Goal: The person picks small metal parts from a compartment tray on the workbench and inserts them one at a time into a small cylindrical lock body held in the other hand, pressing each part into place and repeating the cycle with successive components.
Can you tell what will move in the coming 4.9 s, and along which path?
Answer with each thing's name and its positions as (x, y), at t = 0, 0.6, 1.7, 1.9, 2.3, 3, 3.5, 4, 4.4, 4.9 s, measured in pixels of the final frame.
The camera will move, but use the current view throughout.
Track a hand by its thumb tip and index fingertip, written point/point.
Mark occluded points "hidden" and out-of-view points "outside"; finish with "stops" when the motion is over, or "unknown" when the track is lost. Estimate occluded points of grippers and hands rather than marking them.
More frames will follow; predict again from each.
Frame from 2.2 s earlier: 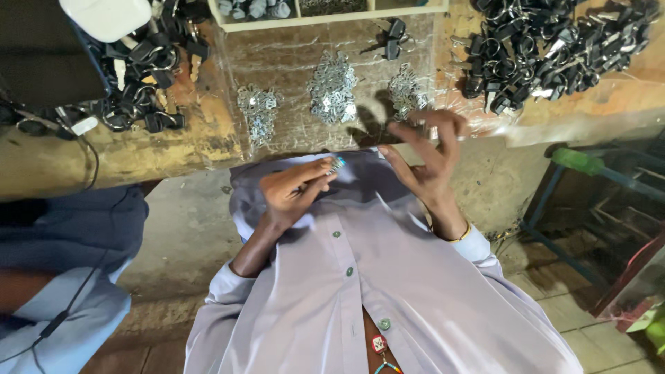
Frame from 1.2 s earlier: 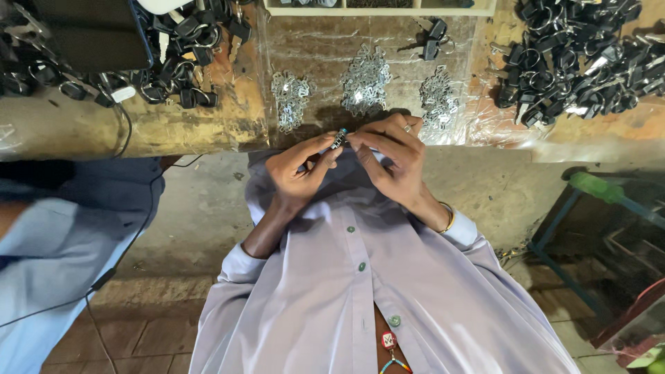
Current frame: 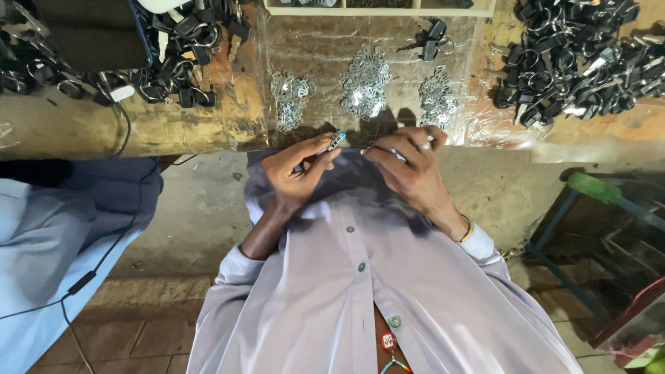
blue-capped lock cylinder: (336, 141) (340, 139) (341, 141) (341, 140) (343, 139) (350, 140) (346, 140) (345, 137) (346, 137) (359, 155)
left hand: (331, 152)/(326, 138) (336, 152)/(329, 138) (338, 152)/(331, 137) (338, 150)/(332, 136) (339, 150)/(333, 134) (344, 153)/(340, 139) (341, 151)/(335, 138) (341, 149)/(335, 136) (339, 151)/(334, 137) (346, 166)/(350, 159)
right hand: (371, 155)/(369, 149) (353, 150)/(354, 144) (393, 147)/(418, 113) (389, 160)/(391, 155) (358, 150)/(358, 141) (393, 120)/(398, 106) (391, 133)/(414, 102) (381, 160)/(384, 154) (353, 148)/(372, 128) (351, 176)/(364, 155)

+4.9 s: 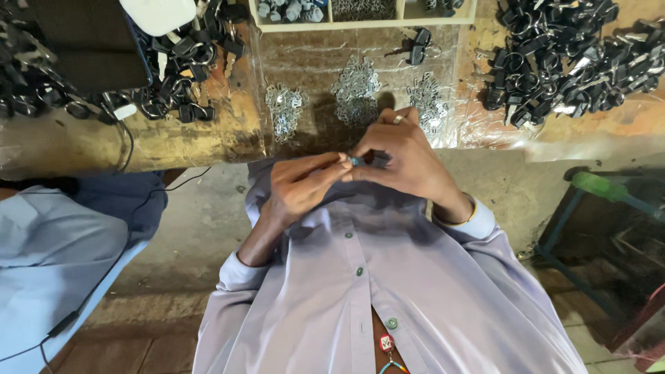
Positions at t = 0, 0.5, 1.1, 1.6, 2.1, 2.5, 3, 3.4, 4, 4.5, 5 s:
blue-capped lock cylinder: (352, 161) (338, 157) (337, 150) hidden hidden hidden hidden hidden hidden hidden hidden
black-headed keys on a ring: (419, 47) (447, 81) (382, 155) hidden hidden hidden hidden hidden hidden hidden hidden
black-headed keys on a ring: hidden hidden hidden hidden hidden hidden hidden (470, 70) (429, 61) (422, 53) (413, 44)
left hand: (341, 172)/(343, 165) (341, 165)/(332, 147) (338, 156)/(331, 143) (340, 169)/(323, 149) (326, 119)/(321, 104) (390, 41)/(401, 3) outside outside outside outside outside
right hand: (345, 181)/(357, 160) (427, 89)/(450, 69) (351, 155)/(353, 140) unknown

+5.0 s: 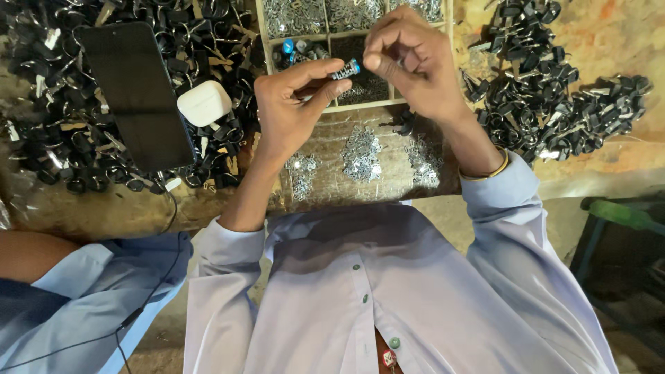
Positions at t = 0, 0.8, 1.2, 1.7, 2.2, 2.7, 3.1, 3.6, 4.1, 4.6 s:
blue-capped lock cylinder: (346, 70) (347, 74) (343, 83) (343, 84) (346, 73) (348, 74) stops
left hand: (345, 84)/(339, 61) (344, 87)/(337, 72) (343, 88)/(334, 74) (346, 90)/(335, 77) (340, 84)/(334, 67) (342, 84)/(338, 66) (342, 85)/(335, 69) (341, 84)/(334, 73) stops
right hand: (366, 61)/(367, 56) (358, 76)/(355, 66) (353, 81)/(346, 74) (352, 83)/(346, 78) (367, 77)/(369, 69) (366, 59)/(372, 50) (353, 76)/(348, 70) (364, 68)/(362, 57) (365, 57)/(366, 49) (357, 72)/(355, 66)

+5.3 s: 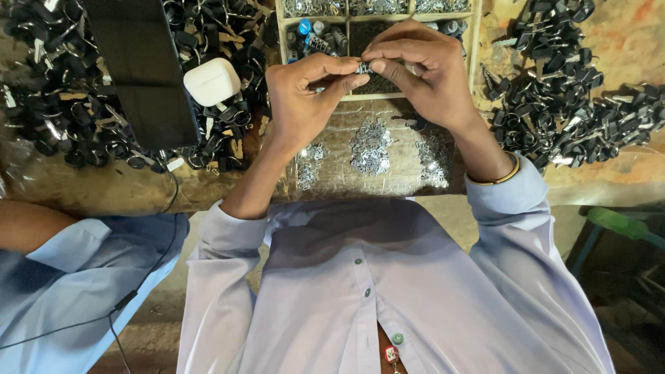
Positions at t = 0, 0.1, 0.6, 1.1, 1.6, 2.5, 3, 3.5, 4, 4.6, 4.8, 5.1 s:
blue-capped lock cylinder: (364, 69) (367, 65) (363, 67) (366, 63) (351, 133) (352, 194) (354, 195) (344, 195) (349, 193) (339, 195) stops
left hand: (357, 76)/(354, 64) (356, 75)/(354, 63) (358, 76)/(354, 63) (359, 73)/(351, 64) (345, 141)/(334, 131) (350, 203)/(345, 191) (348, 203)/(346, 194) (345, 204)/(338, 191) (348, 204)/(342, 191) (336, 204)/(330, 194) stops
right hand: (376, 63)/(372, 52) (380, 58)/(375, 49) (378, 60)/(380, 47) (421, 119)/(424, 107) (405, 183)/(417, 166) (377, 200)/(376, 194) (363, 202)/(364, 193) (374, 207)/(374, 201) (360, 198)/(366, 189) (359, 204)/(366, 184) (361, 208)/(370, 187) (379, 208)/(375, 200)

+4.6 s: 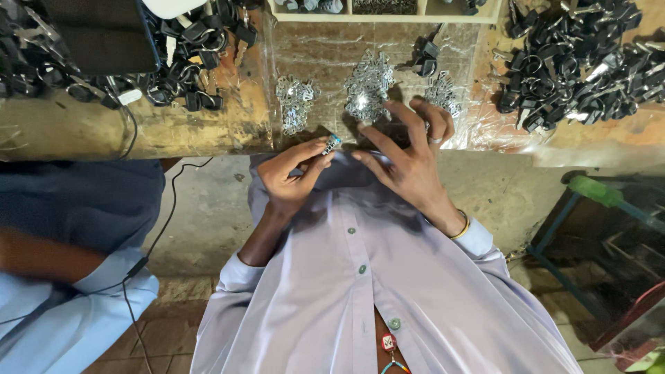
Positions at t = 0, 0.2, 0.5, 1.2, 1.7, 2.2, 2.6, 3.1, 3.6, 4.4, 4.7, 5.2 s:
blue-capped lock cylinder: (330, 144) (330, 143) (330, 143) (329, 141) (321, 142) (307, 144) (315, 143) (292, 152) (290, 152) (329, 148) (339, 146) (353, 147)
left hand: (327, 154)/(321, 142) (327, 154)/(320, 141) (327, 154)/(320, 142) (326, 153)/(321, 139) (315, 154)/(311, 143) (306, 154)/(296, 142) (313, 154)/(305, 143) (293, 161)/(284, 151) (290, 161)/(280, 153) (322, 158)/(317, 144) (333, 156)/(328, 142) (341, 159)/(342, 148)
right hand: (354, 155)/(363, 131) (355, 160)/(367, 135) (375, 161)/(372, 150) (347, 149)/(342, 135) (331, 150)/(329, 136) (337, 161)/(334, 143) (329, 157)/(328, 148) (313, 160)/(313, 142) (321, 163)/(318, 138) (352, 157)/(349, 151) (352, 155)/(348, 138) (356, 157)/(364, 140)

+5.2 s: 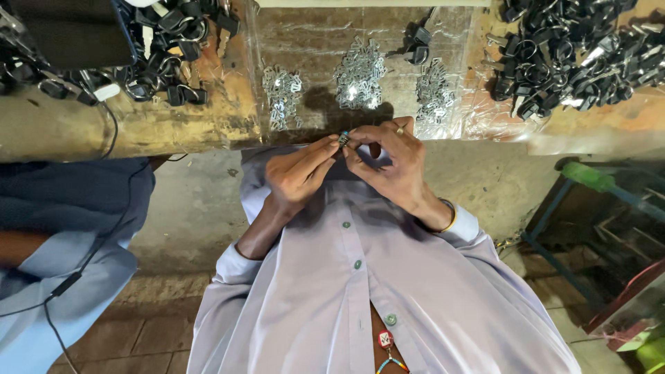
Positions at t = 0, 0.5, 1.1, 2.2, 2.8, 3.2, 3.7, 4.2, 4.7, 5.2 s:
blue-capped lock cylinder: (344, 139) (344, 139) (335, 136) (342, 150) (342, 144) (343, 147) (376, 176) hidden hidden hidden
black-headed keys on a ring: (421, 44) (421, 44) (421, 44) (421, 44) (449, 125) (403, 121) (399, 144) hidden hidden hidden
left hand: (332, 153)/(332, 141) (336, 151)/(332, 139) (331, 146)/(324, 133) (338, 161)/(338, 151) (333, 147)/(338, 137) (340, 150)/(341, 141) (353, 172)/(343, 153) (355, 148)/(351, 131) (351, 22)/outside outside
right hand: (348, 150)/(355, 133) (363, 152)/(372, 141) (400, 147)/(406, 137) (344, 168)/(353, 148) (459, 125)/(469, 109) (386, 147)/(385, 130) (407, 162)/(388, 155) unknown

